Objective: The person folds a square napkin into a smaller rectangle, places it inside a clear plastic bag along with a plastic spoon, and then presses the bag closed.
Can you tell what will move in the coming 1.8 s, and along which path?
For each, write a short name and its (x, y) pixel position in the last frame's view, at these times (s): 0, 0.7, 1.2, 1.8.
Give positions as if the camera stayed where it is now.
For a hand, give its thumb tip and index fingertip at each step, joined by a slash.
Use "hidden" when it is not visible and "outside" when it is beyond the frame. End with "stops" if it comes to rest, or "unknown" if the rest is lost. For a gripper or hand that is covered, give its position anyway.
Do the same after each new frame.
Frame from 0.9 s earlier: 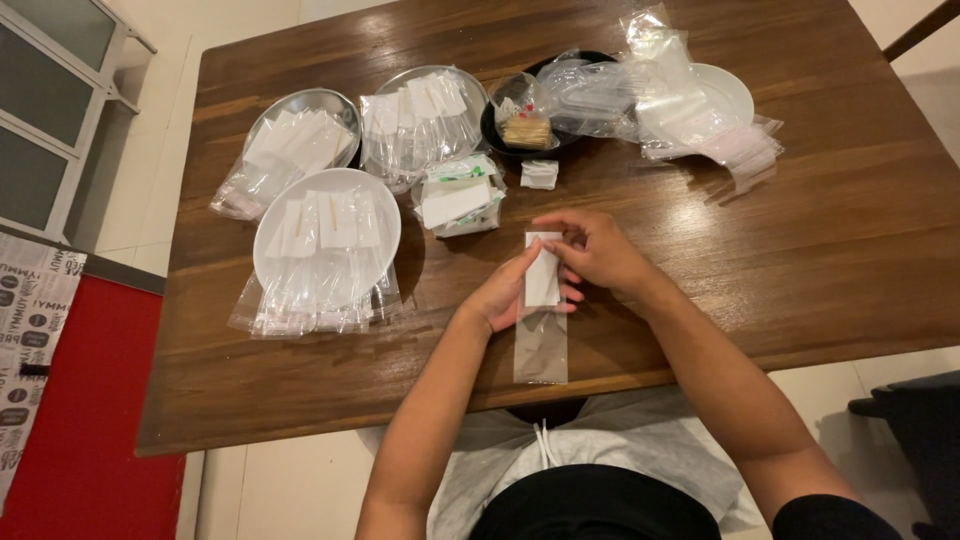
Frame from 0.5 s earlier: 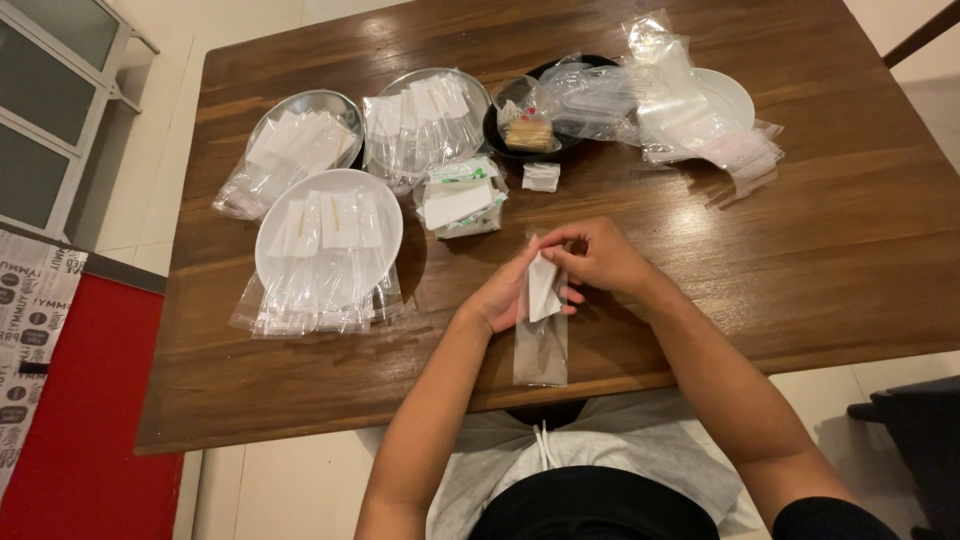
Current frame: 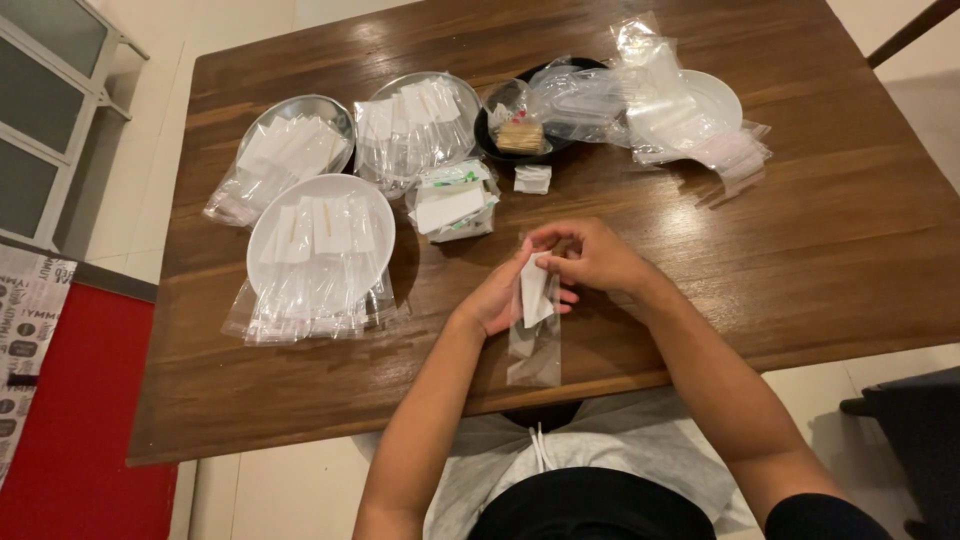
clear plastic bag: (535, 314) (551, 261) (570, 229) (531, 277)
folded white napkin: (535, 291) (553, 251) (568, 237) (528, 300)
left hand: (530, 236)/(566, 248) (508, 229)/(558, 242) (549, 256)/(565, 242) (487, 232)/(576, 247)
right hand: (537, 269)/(530, 247) (565, 231)/(569, 224) (581, 198)/(589, 191) (556, 258)/(547, 252)

